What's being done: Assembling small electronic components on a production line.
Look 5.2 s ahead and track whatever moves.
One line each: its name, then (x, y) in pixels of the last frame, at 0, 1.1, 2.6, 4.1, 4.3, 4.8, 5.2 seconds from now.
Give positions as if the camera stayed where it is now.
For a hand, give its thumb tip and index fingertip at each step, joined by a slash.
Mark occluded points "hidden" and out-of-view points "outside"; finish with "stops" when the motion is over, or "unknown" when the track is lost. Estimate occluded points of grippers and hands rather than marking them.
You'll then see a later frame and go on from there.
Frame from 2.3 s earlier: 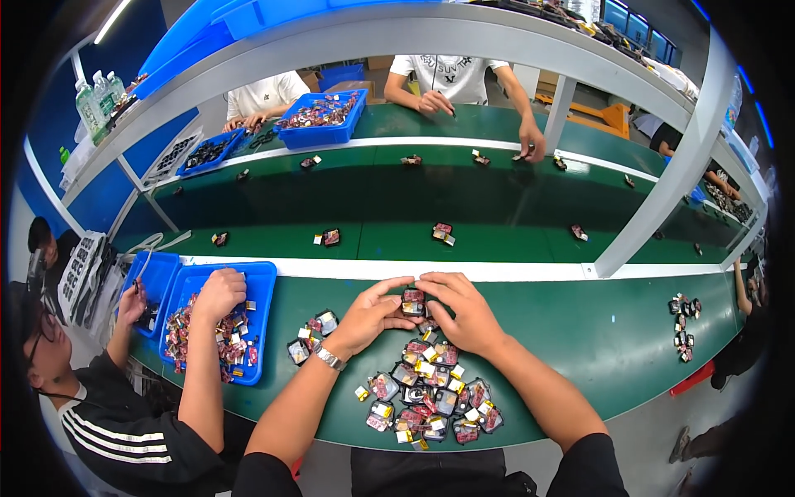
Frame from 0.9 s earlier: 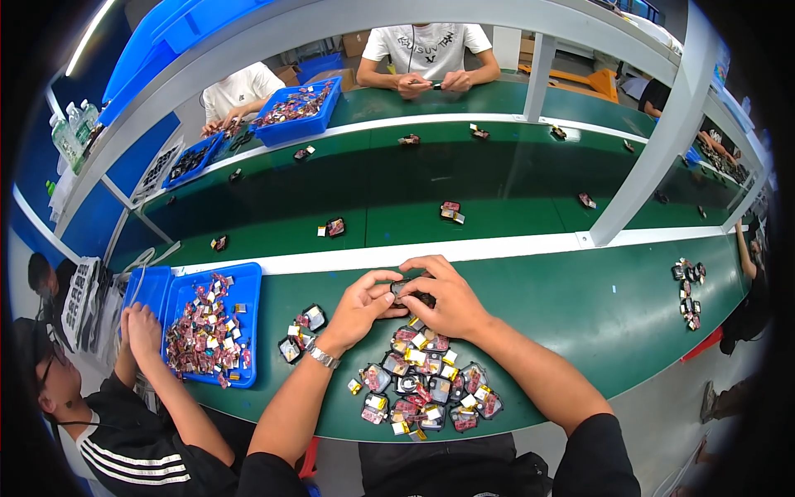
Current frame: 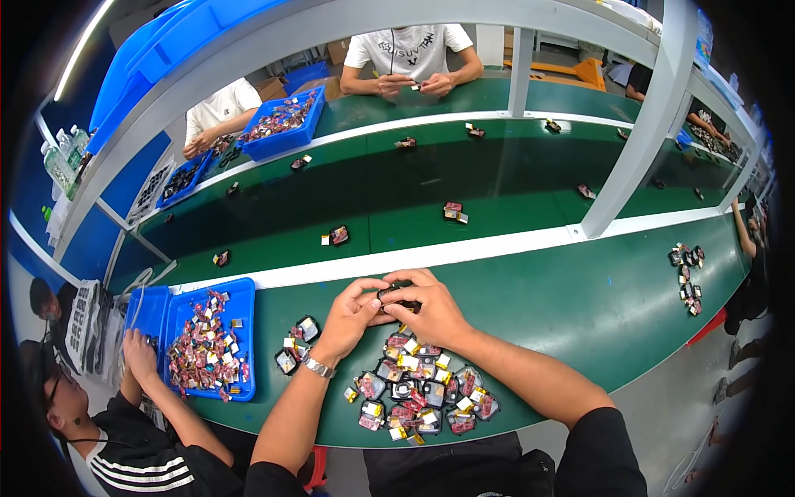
black casing with red circuit board and battery: (390, 299) (383, 299) (441, 202) (481, 212) stops
black casing with red circuit board and battery: (337, 236) (337, 236) (337, 236) (350, 311) (354, 311) (367, 314) (373, 313)
left hand: (379, 298)/(385, 285) (378, 295)/(385, 281) (369, 285)/(373, 276) (382, 292)/(391, 281) (383, 298)/(389, 282) stops
right hand: (392, 308)/(386, 301) (395, 302)/(390, 293) (438, 207)/(441, 198) (393, 306)/(390, 296) (394, 302)/(392, 295) (394, 306)/(393, 299) (393, 311)/(390, 305)

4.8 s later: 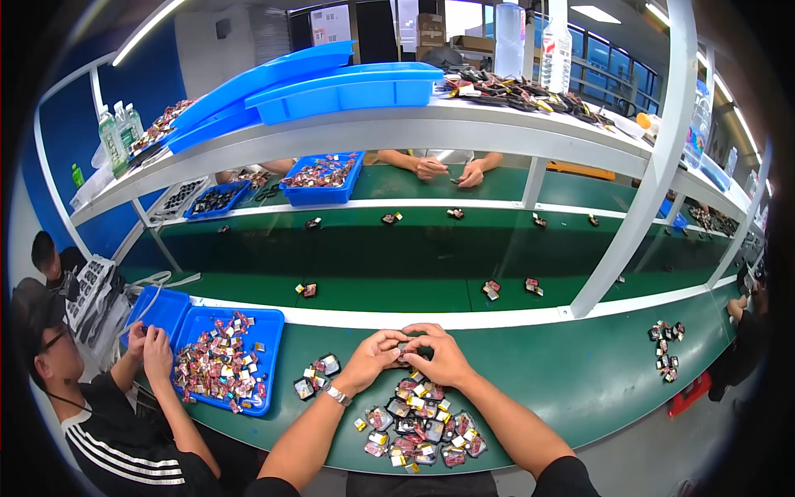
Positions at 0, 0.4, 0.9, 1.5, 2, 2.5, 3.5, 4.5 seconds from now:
black casing with red circuit board and battery: (406, 350) (409, 351) (410, 346) (413, 346) (416, 343) (407, 342) (394, 344) (432, 286)
right hand: (408, 356)/(408, 350) (407, 360)/(405, 355) (405, 357)/(402, 350) (403, 357)/(399, 350) (401, 354)/(398, 347) (402, 354)/(397, 344) (407, 347)/(406, 339) (431, 279)/(436, 272)

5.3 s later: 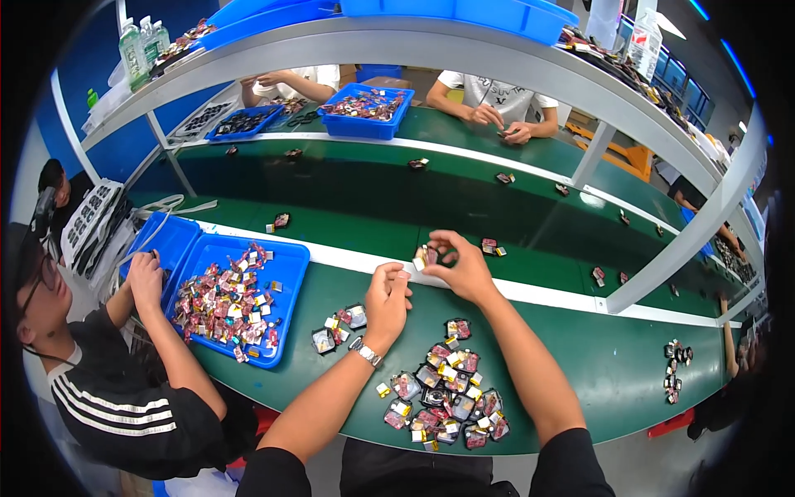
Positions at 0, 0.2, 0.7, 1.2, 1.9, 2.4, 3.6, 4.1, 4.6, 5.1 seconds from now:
black casing with red circuit board and battery: (429, 257) (421, 313) (422, 322) (433, 307) (478, 304) (500, 321) (483, 326) (485, 321) (512, 325) (498, 322)
left hand: (402, 275)/(407, 272) (427, 286)/(444, 291) (443, 301)/(455, 283) (439, 305)/(448, 291) (439, 313)/(448, 294) (431, 310)/(441, 298) (442, 304)/(447, 292) (433, 305)/(441, 294) (423, 302)/(431, 291) (425, 300)/(430, 289)
right hand: (426, 274)/(433, 239) (449, 320)/(448, 278) (462, 309)/(458, 289) (452, 312)/(452, 302) (448, 316)/(449, 310) (442, 322)/(442, 312) (448, 316)/(447, 309) (442, 317)/(442, 309) (434, 316)/(433, 305) (434, 312)/(431, 302)

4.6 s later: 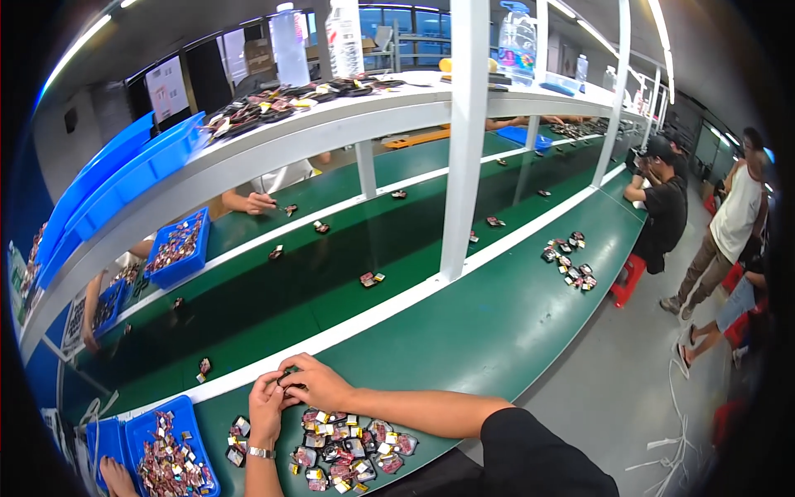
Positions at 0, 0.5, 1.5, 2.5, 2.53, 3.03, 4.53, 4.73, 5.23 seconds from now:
black casing with red circuit board and battery: (284, 380) (279, 381) (277, 389) (270, 388) stops

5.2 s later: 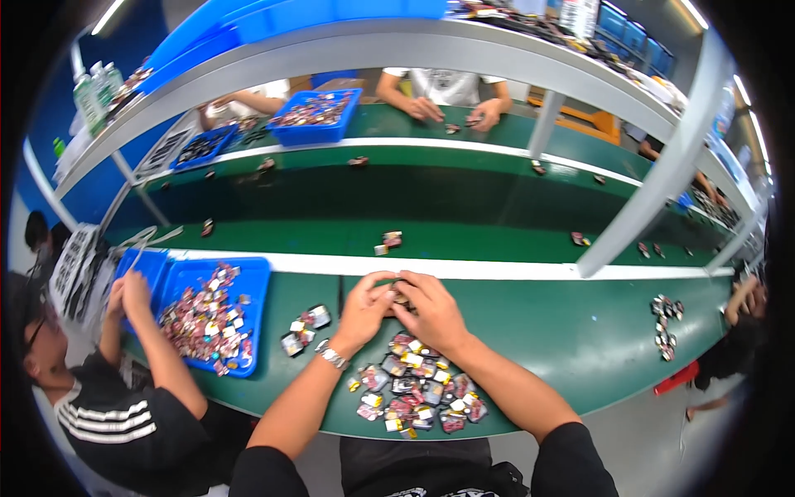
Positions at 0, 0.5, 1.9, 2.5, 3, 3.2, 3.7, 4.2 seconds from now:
black casing with red circuit board and battery: (397, 296) (472, 231) (532, 241) stops
black casing with red circuit board and battery: (391, 241) (391, 241) (477, 307) (478, 313) (473, 306) (466, 298) (440, 297) (451, 300)
black tweezers: (340, 296) (340, 296) (334, 301) (355, 297) (380, 268) (383, 279) (430, 208) (290, 284)
left hand: (390, 292)/(392, 276) (398, 301)/(405, 299) (338, 321)/(346, 317) (355, 289)/(356, 283) (381, 286)/(380, 268) (383, 292)/(382, 274) (426, 231)/(429, 208) (292, 299)/(290, 286)
right hand: (399, 305)/(401, 285) (455, 242)/(465, 222) (439, 302)/(446, 281) (436, 305)/(443, 283) (434, 311)/(440, 288) (436, 310)/(442, 286) stops

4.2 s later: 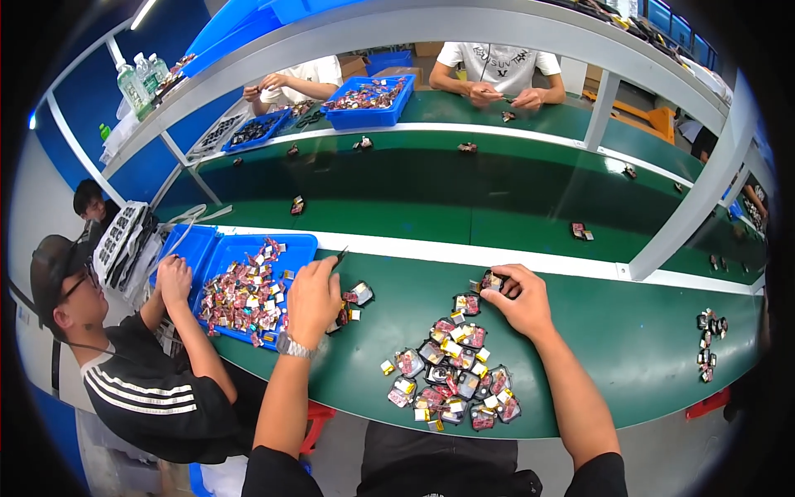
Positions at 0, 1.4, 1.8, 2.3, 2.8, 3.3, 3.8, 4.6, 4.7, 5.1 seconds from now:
black casing with red circuit board and battery: (493, 282) (452, 283) (454, 287) (454, 287) (450, 291) (447, 282) stops
left hand: (336, 276)/(335, 263) (449, 287)/(456, 267) (449, 293)/(456, 275) (446, 291)/(459, 275) (446, 289)/(456, 281) (439, 281)/(449, 273) (436, 279)/(446, 272) (431, 278)/(436, 265) stops
right hand: (486, 295)/(494, 272) (457, 296)/(457, 285) (459, 295)/(456, 288) (459, 293)/(458, 289) (455, 300)/(451, 293) (451, 293)/(452, 286) (448, 294)/(445, 282) (444, 293)/(438, 279) (443, 293)/(437, 278) (448, 287)/(448, 276)

